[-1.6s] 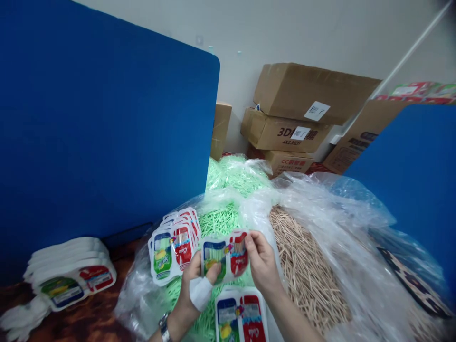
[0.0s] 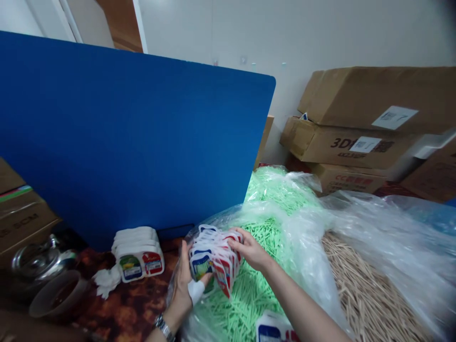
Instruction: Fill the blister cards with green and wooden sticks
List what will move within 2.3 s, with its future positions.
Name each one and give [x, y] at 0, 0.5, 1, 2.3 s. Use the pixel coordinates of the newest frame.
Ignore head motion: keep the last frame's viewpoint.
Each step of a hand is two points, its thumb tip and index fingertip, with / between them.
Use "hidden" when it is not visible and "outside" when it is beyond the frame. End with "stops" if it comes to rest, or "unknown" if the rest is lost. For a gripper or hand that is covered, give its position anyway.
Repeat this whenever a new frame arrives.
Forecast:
stack of filled printed pouches: [214, 256] [221, 269] [277, 257] [324, 289]
left hand: [207, 271]/[181, 242] [216, 282]/[205, 242] [271, 276]/[257, 231] [311, 313]/[305, 263]
right hand: [229, 240]/[226, 237] [234, 337]/[240, 253] [291, 284]/[324, 236] [337, 313]/[350, 273]

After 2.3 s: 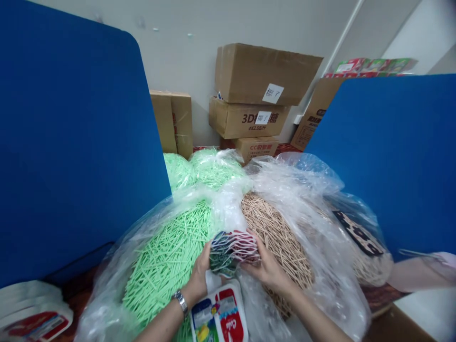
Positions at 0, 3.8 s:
stack of filled printed pouches: [234, 251] outside
left hand: [228, 276]/[220, 236] outside
right hand: [243, 264]/[251, 227] outside

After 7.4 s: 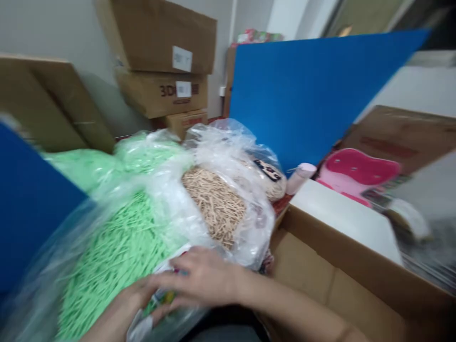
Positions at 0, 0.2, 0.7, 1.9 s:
left hand: [160, 299]/[161, 273] [141, 322]/[149, 289] [150, 328]/[159, 294] [162, 293]/[142, 258]
right hand: [167, 304]/[157, 278] [189, 248]/[187, 241] [176, 272]/[177, 257] [153, 262]/[160, 263]

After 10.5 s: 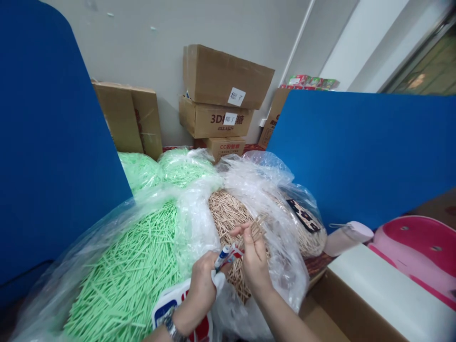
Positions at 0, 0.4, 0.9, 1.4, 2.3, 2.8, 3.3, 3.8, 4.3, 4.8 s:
green and red printed pouch: [227, 258] [226, 252] [225, 251] [212, 247] [211, 273] [198, 278] [183, 291] [154, 308] [162, 339] [162, 331]
bunch of wooden-colored sticks: [252, 235] [238, 240] hidden hidden hidden hidden hidden hidden hidden hidden
left hand: [226, 263]/[230, 267] [227, 256]/[230, 263] [230, 258]/[228, 265] [220, 251]/[216, 258] [218, 277]/[217, 283] [205, 287]/[199, 294] [193, 296]/[190, 294] [161, 315]/[155, 328] outside outside
right hand: [247, 230]/[237, 231] [238, 235]/[232, 229] [242, 241]/[242, 216] [246, 262]/[239, 263] [245, 241]/[251, 233] [216, 259]/[213, 253] [178, 276]/[187, 274] [151, 299]/[166, 305] [135, 285]/[133, 288] [131, 286]/[135, 287]

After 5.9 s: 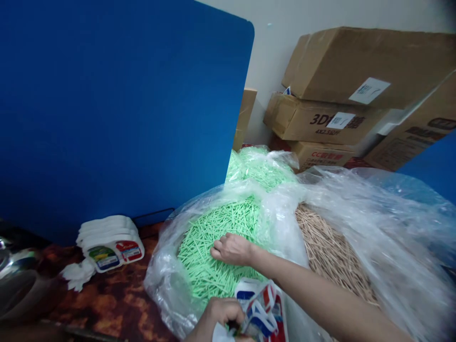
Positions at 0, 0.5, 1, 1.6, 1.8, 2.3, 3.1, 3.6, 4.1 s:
green and red printed pouch: [259, 315] [259, 316] [238, 261] [236, 250] [234, 248] [239, 240] [238, 246] [227, 236] [195, 208]
bunch of green sticks: [216, 253] [215, 249] [261, 213] [257, 229] [246, 228] hidden hidden hidden hidden
left hand: outside/[228, 331] outside/[238, 339] [234, 273]/[226, 282] [237, 257]/[234, 266] [237, 255]/[234, 264] [239, 254]/[238, 255] [237, 245]/[235, 239] [224, 234]/[222, 232] [194, 209]/[188, 206]
right hand: [219, 252]/[216, 254] [217, 252]/[218, 257] [264, 201]/[253, 204] [252, 228]/[243, 224] [245, 232]/[237, 226] [256, 224]/[251, 215] [255, 235]/[252, 235] [257, 245]/[252, 237] [272, 289]/[273, 285]

